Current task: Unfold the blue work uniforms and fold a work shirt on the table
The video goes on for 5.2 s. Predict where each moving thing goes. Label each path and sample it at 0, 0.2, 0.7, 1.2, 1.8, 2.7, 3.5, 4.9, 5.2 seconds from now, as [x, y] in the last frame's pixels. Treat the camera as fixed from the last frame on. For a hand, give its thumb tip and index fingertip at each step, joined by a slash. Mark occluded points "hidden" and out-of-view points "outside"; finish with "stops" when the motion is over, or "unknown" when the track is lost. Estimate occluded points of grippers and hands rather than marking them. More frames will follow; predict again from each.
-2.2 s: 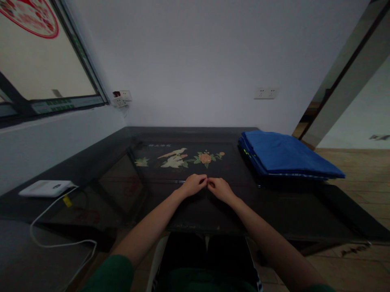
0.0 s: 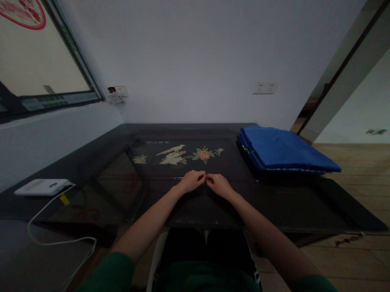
right hand: [207, 180]/[205, 184] [207, 180]/[205, 183] [207, 180]/[205, 184] [241, 215]/[242, 219] [355, 211]/[371, 218] [353, 211]/[369, 217] [336, 190]/[344, 192] [320, 196]/[332, 181] [320, 196]/[333, 182]

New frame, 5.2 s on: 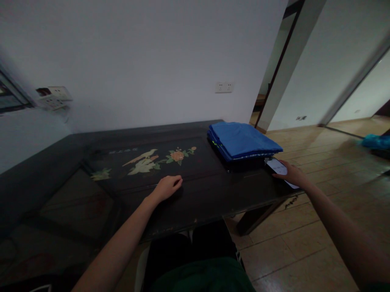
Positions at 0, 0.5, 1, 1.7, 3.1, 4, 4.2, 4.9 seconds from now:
left hand: [182, 181]/[179, 187] [181, 181]/[179, 187] [182, 181]/[179, 187] [180, 179]/[182, 179] stops
right hand: [273, 173]/[279, 160] [269, 165]/[276, 158] [264, 159]/[263, 158] [184, 179]/[184, 181] [184, 179]/[184, 181] [186, 178]/[185, 181] [188, 176]/[186, 179] [260, 151]/[256, 145]

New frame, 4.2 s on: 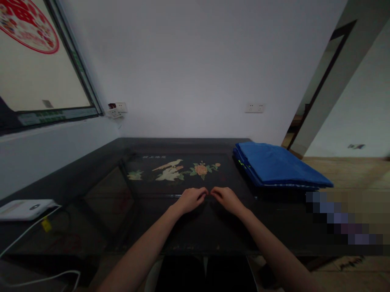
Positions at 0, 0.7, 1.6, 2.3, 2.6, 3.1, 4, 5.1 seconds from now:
light blue work shirt with reflective stripes: [278, 163] [278, 163] [270, 160] [246, 158] [226, 170] [214, 193] [218, 201] [227, 111]
left hand: [203, 196]/[207, 195] [204, 196]/[207, 196] [204, 197]/[208, 198] [203, 194]/[208, 194] [192, 175]/[178, 161] [193, 178]/[194, 176] [189, 176]/[195, 175] [193, 114]/[193, 120]
right hand: [213, 194]/[210, 197] [299, 181]/[293, 172] [299, 174]/[287, 165] [247, 146]/[240, 142] [237, 141]/[232, 141] [231, 156]/[228, 157] [193, 207]/[195, 192] unknown

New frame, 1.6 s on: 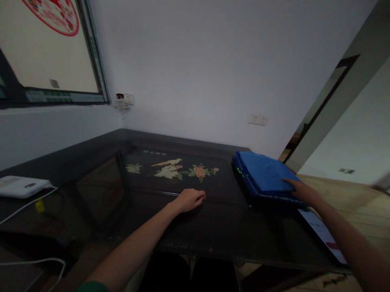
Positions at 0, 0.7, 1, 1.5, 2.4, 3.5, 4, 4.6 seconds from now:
light blue work shirt with reflective stripes: [268, 172] [250, 167] [230, 175] [215, 196] [220, 204] [245, 120] [230, 130] [257, 153]
left hand: [202, 199]/[205, 200] [201, 196]/[205, 197] [193, 176]/[181, 160] [193, 179]/[194, 177] [192, 176]/[197, 176] [206, 118]/[205, 124] unknown
right hand: [294, 190]/[284, 180] [250, 156]/[244, 151] [243, 150]/[237, 149] [233, 163]/[231, 163] [192, 207]/[194, 192] unknown

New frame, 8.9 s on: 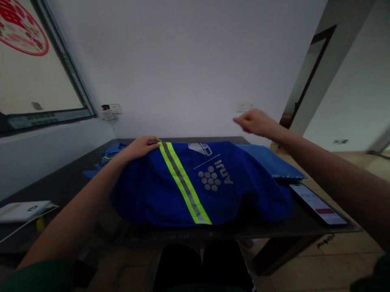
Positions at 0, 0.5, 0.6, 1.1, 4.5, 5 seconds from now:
dark blue work jacket with ANJI logo: [200, 182] [197, 197] [196, 199] [199, 204] hidden [85, 163]
light blue work shirt with reflective stripes: [271, 162] [271, 162] [271, 162] [271, 162] [271, 162] [247, 151]
left hand: [162, 146]/[162, 146] [179, 188]/[180, 184] [180, 192]/[180, 190] [177, 199]/[175, 198] unknown
right hand: [232, 124]/[239, 135] [215, 180]/[215, 176] [214, 179]/[215, 178] [216, 177]/[219, 177] [266, 163]/[270, 165] [267, 165]/[274, 168]

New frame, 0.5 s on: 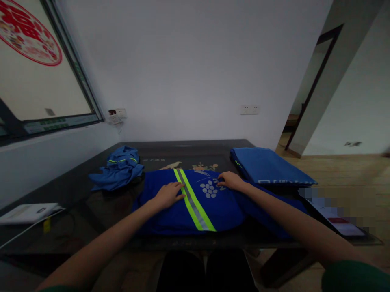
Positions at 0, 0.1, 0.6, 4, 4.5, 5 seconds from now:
dark blue work jacket with ANJI logo: [200, 201] [199, 203] [202, 209] hidden [91, 165] [91, 165]
light blue work shirt with reflective stripes: [270, 166] [270, 166] [270, 166] [270, 166] [261, 163] [259, 156]
left hand: [182, 192]/[183, 187] [183, 196]/[183, 193] [180, 203]/[178, 201] unknown
right hand: [218, 184]/[218, 179] [218, 183]/[219, 182] [220, 181]/[223, 181] [273, 166]/[277, 169] [273, 169]/[280, 172] [273, 147]/[279, 151]

